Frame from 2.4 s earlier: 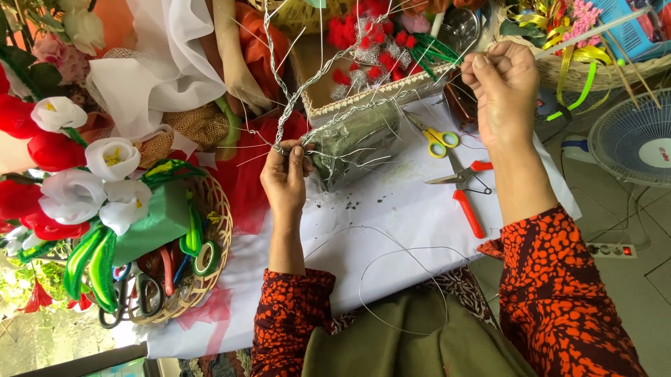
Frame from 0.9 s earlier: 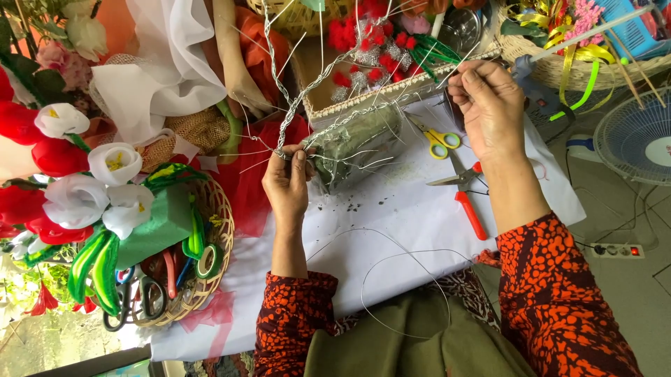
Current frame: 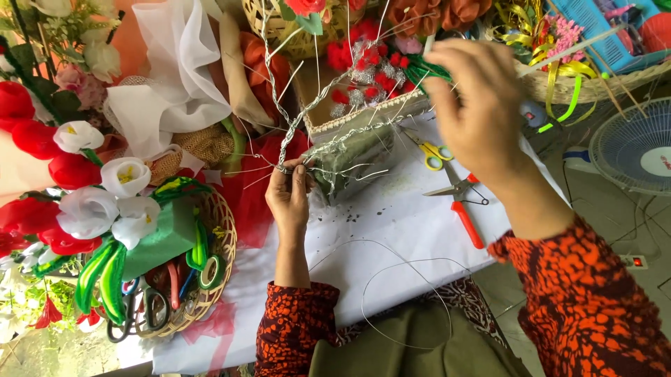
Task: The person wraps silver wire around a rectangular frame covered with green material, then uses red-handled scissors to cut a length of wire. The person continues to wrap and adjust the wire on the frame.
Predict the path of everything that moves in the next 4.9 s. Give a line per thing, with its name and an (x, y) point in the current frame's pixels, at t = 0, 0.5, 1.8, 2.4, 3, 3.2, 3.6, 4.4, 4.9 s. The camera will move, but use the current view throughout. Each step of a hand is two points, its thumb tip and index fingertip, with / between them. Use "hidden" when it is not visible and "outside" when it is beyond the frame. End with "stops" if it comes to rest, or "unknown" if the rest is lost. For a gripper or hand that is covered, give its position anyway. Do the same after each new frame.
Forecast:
twisted silver wire tree frame: (302, 114) (302, 119) (303, 116) (302, 115) (297, 112) (300, 118) (294, 123) (290, 123) (290, 115)
right hand: (436, 72)/(430, 58) (381, 71)/(392, 56) (384, 75)/(386, 53) (425, 60)/(423, 48) (404, 174)/(410, 145) (386, 169)/(402, 128) (377, 176)/(399, 133) (374, 175)/(398, 142) (369, 175)/(395, 140)

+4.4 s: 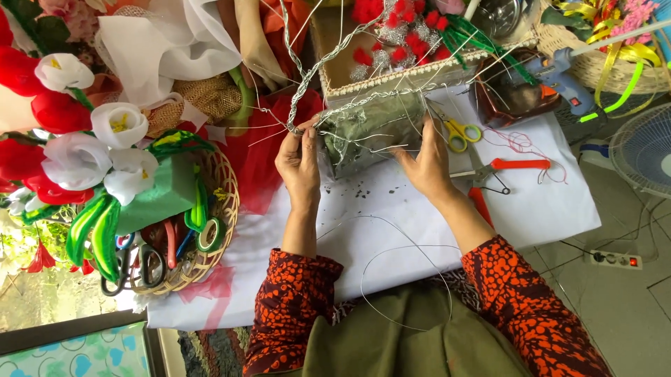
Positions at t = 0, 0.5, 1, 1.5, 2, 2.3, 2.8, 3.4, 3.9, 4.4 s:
long thin silver wire: (415, 246) (415, 246) (415, 246) (415, 246) (415, 246) (415, 246) (401, 250) (438, 245) (419, 239) (479, 277)
left hand: (313, 129)/(314, 121) (311, 129)/(313, 121) (309, 129)/(313, 120) (309, 128)/(307, 115) (299, 140)/(284, 128) (296, 153)/(284, 148) (289, 173)/(288, 166) (312, 267)/(332, 269) (262, 262)/(288, 258) (280, 297)/(298, 272)
right hand: (390, 149)/(423, 115) (386, 148)/(421, 112) (387, 153)/(423, 114) (387, 153)/(425, 110) (412, 154)/(441, 114) (411, 211)/(412, 204) (384, 223)/(386, 222) (421, 189)/(426, 191) (435, 279)/(428, 270) (579, 257)/(547, 263)

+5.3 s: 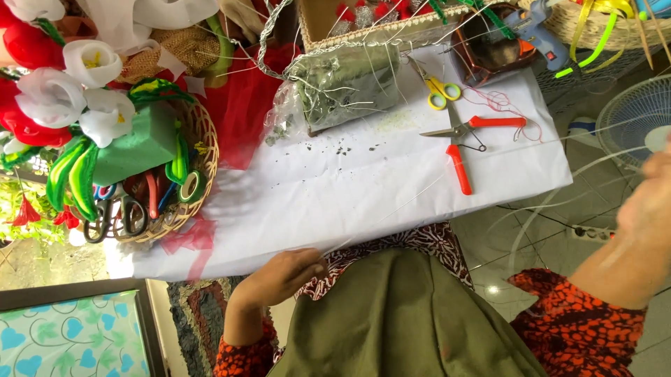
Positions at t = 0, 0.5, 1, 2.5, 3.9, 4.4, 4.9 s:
long thin silver wire: (461, 194) (445, 197) (431, 153) (346, 275) (345, 221) (283, 187) (420, 88)
left hand: (322, 267)/(319, 276) (250, 244)/(256, 244) (264, 187)/(264, 194) (317, 286)/(323, 281) (5, 303)/(18, 323) outside/(13, 296) (61, 247)/(81, 243)

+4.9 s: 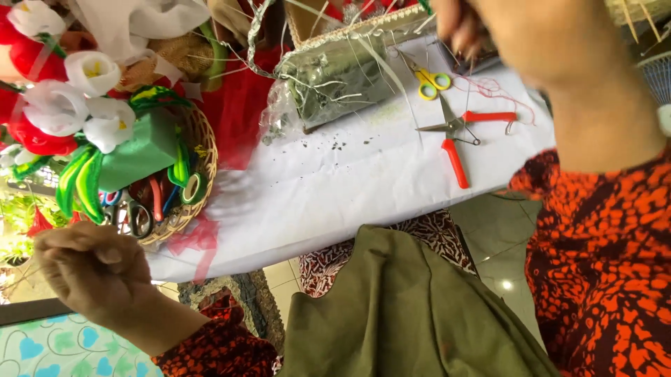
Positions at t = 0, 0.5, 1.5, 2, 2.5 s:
long thin silver wire: (383, 68) (359, 266) (423, 168) (442, 196) (366, 148)
left hand: (58, 248)/(77, 244) (186, 241)/(202, 255) (320, 213)/(312, 203) (293, 221)/(294, 236) (86, 202)/(108, 202)
right hand: outside/(452, 40) (515, 180)/(485, 190) (551, 187)/(516, 186) unknown

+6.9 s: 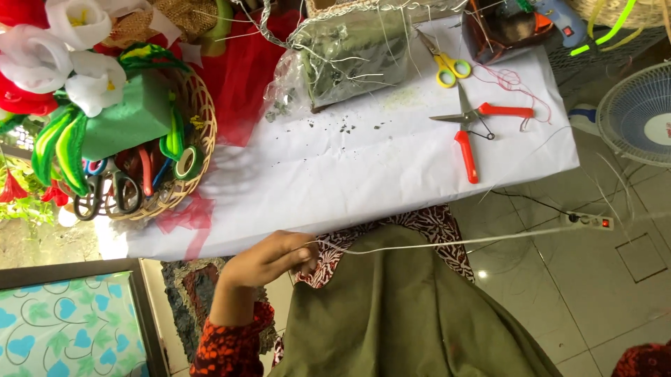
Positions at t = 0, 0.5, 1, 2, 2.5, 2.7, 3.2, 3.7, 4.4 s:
long thin silver wire: (472, 240) (431, 232) (467, 213) (470, 169) (407, 180) (397, 159) (392, 143) (370, 133) (366, 123)
left hand: (313, 252)/(315, 271) (307, 239)/(313, 237) (363, 250)/(375, 245) (335, 203)/(345, 198) (386, 176)/(394, 176) (363, 156)/(377, 148) (345, 130)/(358, 124) (320, 100)/(334, 100) (332, 95)/(338, 94)

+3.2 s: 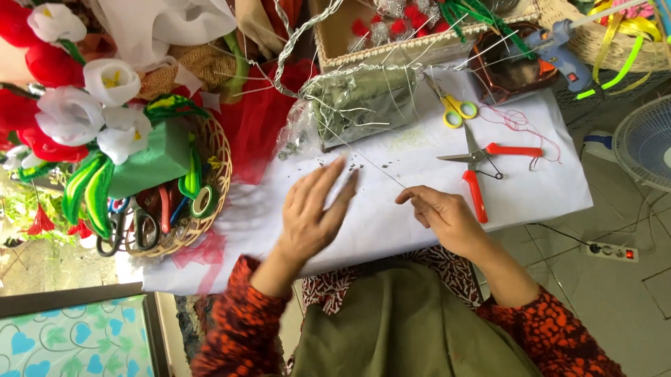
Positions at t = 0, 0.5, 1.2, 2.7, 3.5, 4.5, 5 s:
long thin silver wire: (398, 184) (377, 176) (373, 164) (379, 178) (395, 196) (378, 201) (305, 176)
red-handled scissors: (479, 159) (479, 159) (479, 159) (479, 159) (479, 159) (407, 196) (370, 222)
left hand: (352, 178)/(364, 174) (328, 146)/(342, 144) (340, 139)/(345, 138) (347, 156)/(354, 158) (324, 161)/(333, 164) (325, 170)/(333, 171) (320, 187)/(327, 190)
right hand: (417, 200)/(398, 200) (402, 190)/(388, 197) (398, 168)/(385, 175) (390, 185)/(380, 190) (460, 199)/(502, 147) (427, 213)/(425, 179) (385, 236)/(377, 213)

